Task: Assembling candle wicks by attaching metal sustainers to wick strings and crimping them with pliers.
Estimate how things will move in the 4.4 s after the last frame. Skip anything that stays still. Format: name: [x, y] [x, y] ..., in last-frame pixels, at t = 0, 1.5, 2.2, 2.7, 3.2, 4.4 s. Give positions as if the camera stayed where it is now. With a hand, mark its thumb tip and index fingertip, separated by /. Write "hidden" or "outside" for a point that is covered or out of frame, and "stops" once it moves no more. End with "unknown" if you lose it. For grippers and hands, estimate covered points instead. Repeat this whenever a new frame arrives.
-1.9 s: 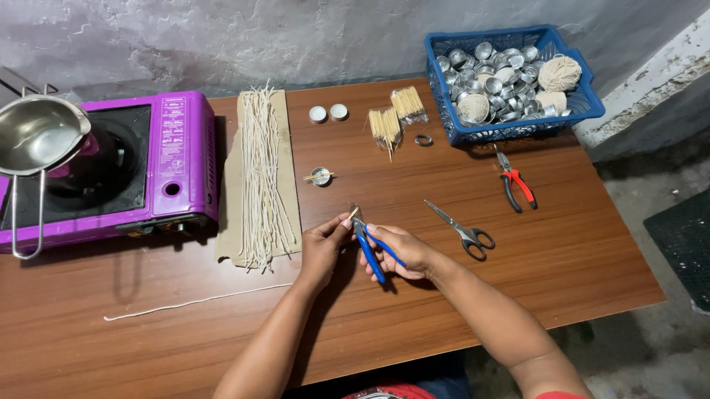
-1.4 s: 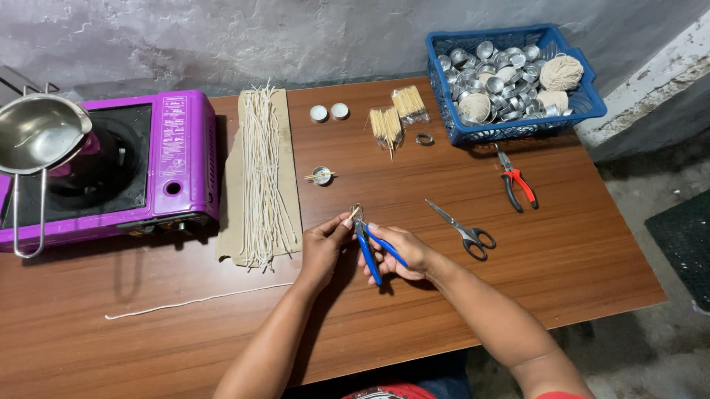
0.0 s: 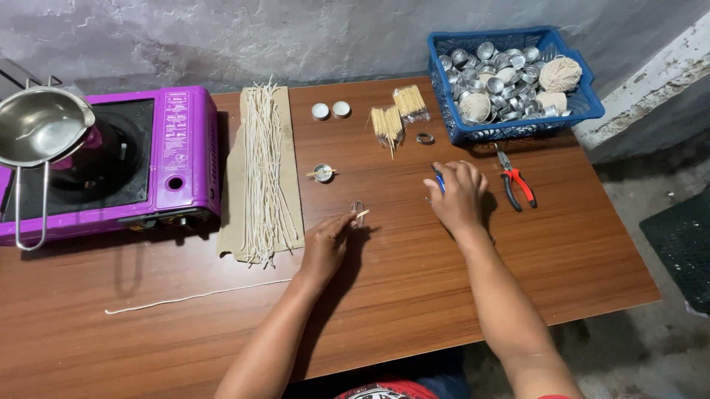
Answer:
right hand: [427, 183]/[437, 165] [367, 222]/[367, 224] [366, 231]/[367, 224] [367, 232]/[368, 224] [399, 204]/[399, 201] [512, 185]/[517, 193]

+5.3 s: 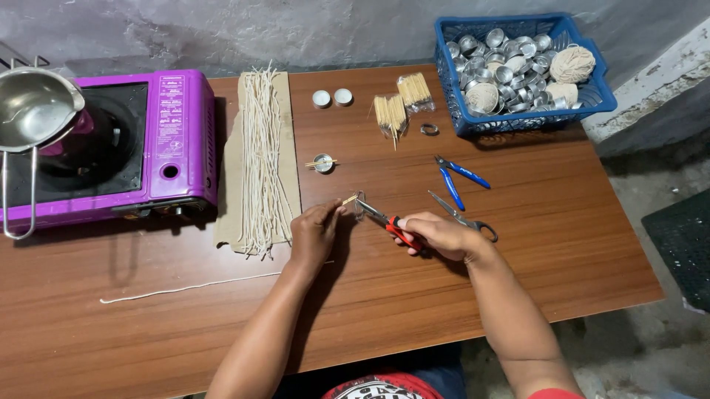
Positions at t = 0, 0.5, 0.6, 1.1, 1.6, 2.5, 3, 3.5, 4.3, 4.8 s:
red and black needle-nose pliers: [395, 227] [380, 227] [379, 228] [377, 225] [373, 225] stops
right hand: [399, 223]/[409, 241] [383, 229]/[390, 247] [381, 228]/[390, 245] [379, 227]/[386, 246] [377, 230]/[378, 246] stops

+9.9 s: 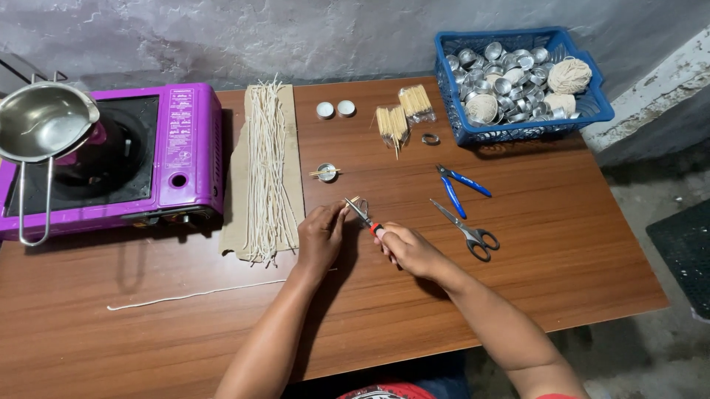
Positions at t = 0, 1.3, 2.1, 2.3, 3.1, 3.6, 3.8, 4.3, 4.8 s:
red and black needle-nose pliers: [377, 231] [422, 189] stops
wooden toothpick wick holder: [351, 202] [355, 211] [368, 217] [368, 220] stops
left hand: [346, 209]/[345, 204] [351, 219]/[352, 212] [363, 226]/[364, 218] [365, 228]/[365, 219] [366, 227]/[368, 222] [358, 225]/[363, 219] [362, 227]/[365, 220] stops
right hand: [381, 236]/[388, 255] [410, 204]/[425, 192] [378, 217]/[375, 205] [375, 219]/[371, 210] [376, 220]/[370, 215] [383, 226]/[375, 214] [380, 222]/[376, 219] stops

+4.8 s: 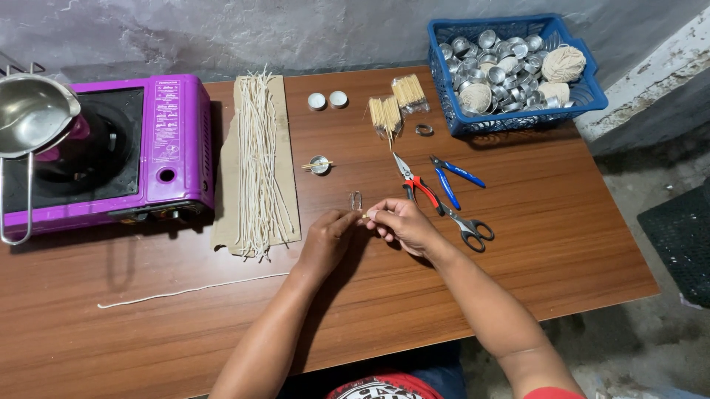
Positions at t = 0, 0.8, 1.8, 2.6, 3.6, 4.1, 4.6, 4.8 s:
black-handled scissors: [464, 225] [464, 225] [464, 225] [464, 225] [465, 229] [469, 227] [420, 264] [384, 289]
wooden toothpick wick holder: [365, 216] [364, 219] [361, 219] [372, 226] stops
left hand: [358, 222]/[363, 215] [352, 218]/[355, 207] [344, 224]/[346, 212] [324, 257]/[326, 251] [316, 268]/[316, 266] [315, 261]/[313, 260] [319, 250]/[319, 247] [318, 248]/[316, 245]
right hand: [369, 215]/[367, 214] [370, 220]/[367, 221] [376, 220]/[374, 220] [385, 226]/[381, 221] [476, 241]/[474, 220] [474, 245]/[475, 227] [419, 290]/[417, 261] [384, 313]/[382, 284]

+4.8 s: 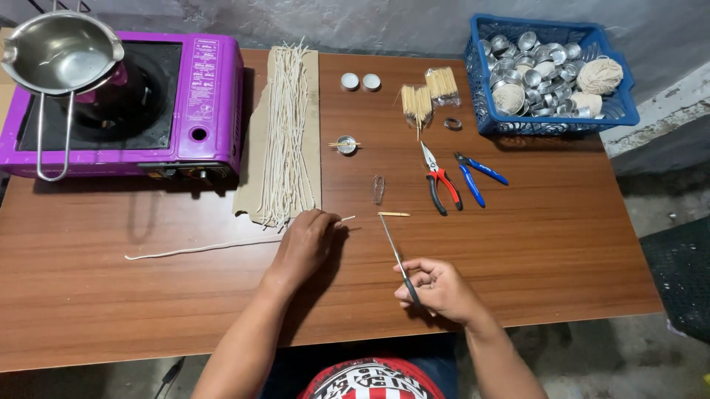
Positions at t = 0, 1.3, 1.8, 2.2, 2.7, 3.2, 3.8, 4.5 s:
black-handled scissors: [404, 272] [362, 259] [363, 260] [362, 259] [362, 260] [362, 260] [363, 259] [466, 209]
right hand: [399, 296]/[398, 268] [355, 277]/[356, 262] [355, 277]/[357, 261] [354, 277]/[356, 261] [352, 277]/[355, 262] [355, 276]/[356, 262] [353, 274]/[355, 261] [458, 237]/[468, 216]

